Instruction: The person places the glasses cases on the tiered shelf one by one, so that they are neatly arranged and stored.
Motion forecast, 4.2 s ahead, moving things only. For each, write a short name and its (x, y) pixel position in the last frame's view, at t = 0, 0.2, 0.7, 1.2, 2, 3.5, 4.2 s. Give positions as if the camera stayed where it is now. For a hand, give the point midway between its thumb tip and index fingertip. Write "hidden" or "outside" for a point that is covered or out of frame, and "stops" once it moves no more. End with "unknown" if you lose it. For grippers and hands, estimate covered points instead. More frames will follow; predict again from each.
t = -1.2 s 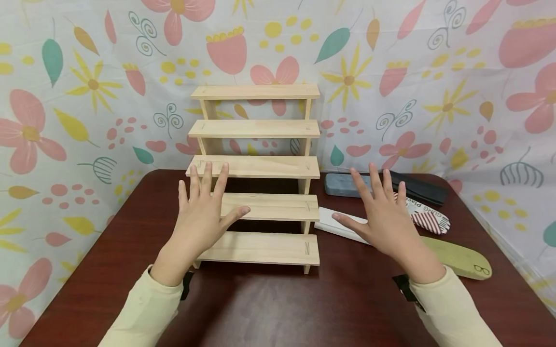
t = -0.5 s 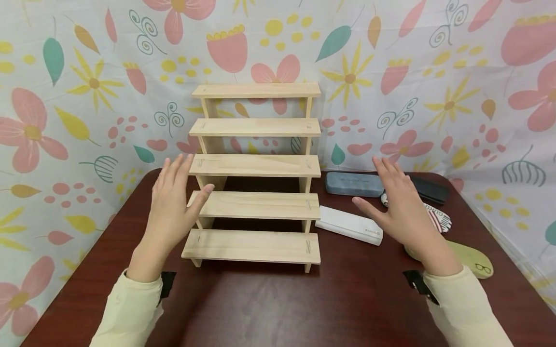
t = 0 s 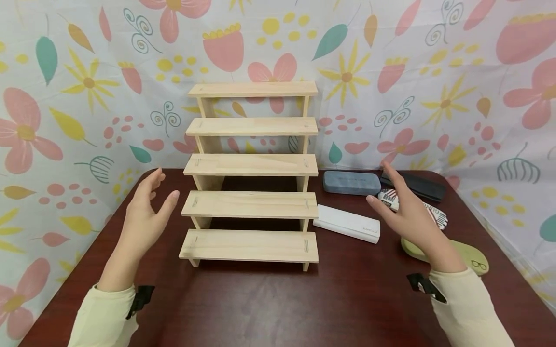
left hand: (178, 181) (173, 188) (178, 206) (187, 221) (197, 233) stops
right hand: (385, 181) (388, 186) (388, 195) (387, 202) (377, 211) (371, 227) (377, 223)

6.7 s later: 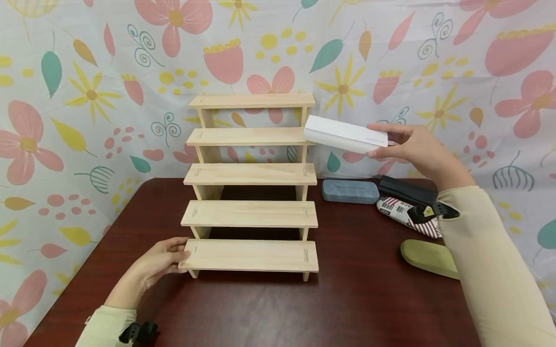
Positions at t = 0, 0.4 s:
white glasses case: (346, 136) (325, 123)
right hand: (379, 140) (358, 125)

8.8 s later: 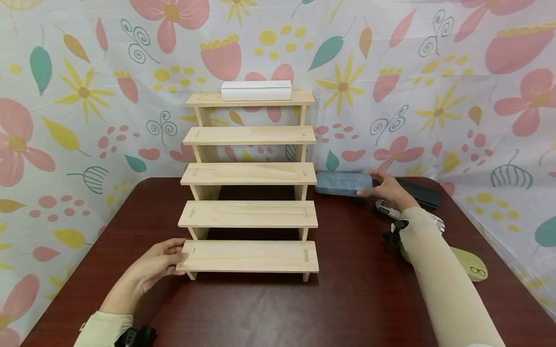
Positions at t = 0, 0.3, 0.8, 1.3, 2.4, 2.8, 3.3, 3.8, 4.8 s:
blue glasses case: (344, 184) (350, 180) (361, 170) (371, 158) (351, 132) (325, 125) (284, 122) (256, 124) (252, 125)
right hand: (372, 181) (379, 178) (391, 168) (404, 157) (389, 129) (363, 122) (321, 118) (292, 120) (284, 117)

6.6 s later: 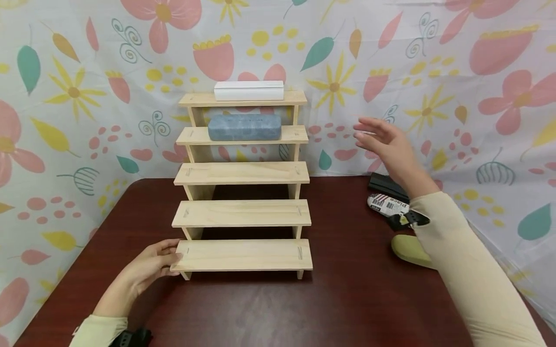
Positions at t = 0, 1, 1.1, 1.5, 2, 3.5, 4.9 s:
olive green glasses case: (421, 253) (421, 253) (421, 253) (421, 253) (421, 253) (432, 254) (402, 221)
right hand: (367, 128) (460, 190) (466, 195) (476, 216) (473, 236) (458, 255) (432, 220)

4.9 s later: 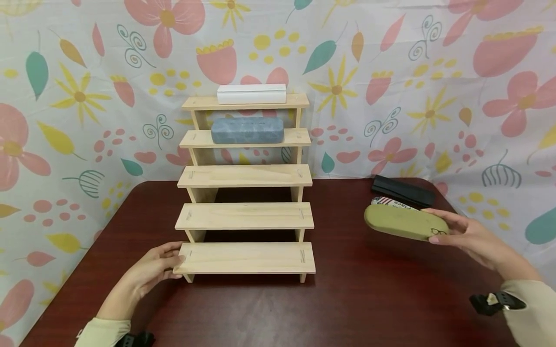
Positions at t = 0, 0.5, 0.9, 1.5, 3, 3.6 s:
olive green glasses case: (406, 224) (383, 201) (358, 187) (314, 170) (242, 169) (242, 169)
right hand: (437, 223) (414, 201) (391, 187) (343, 169) (266, 163) (270, 164)

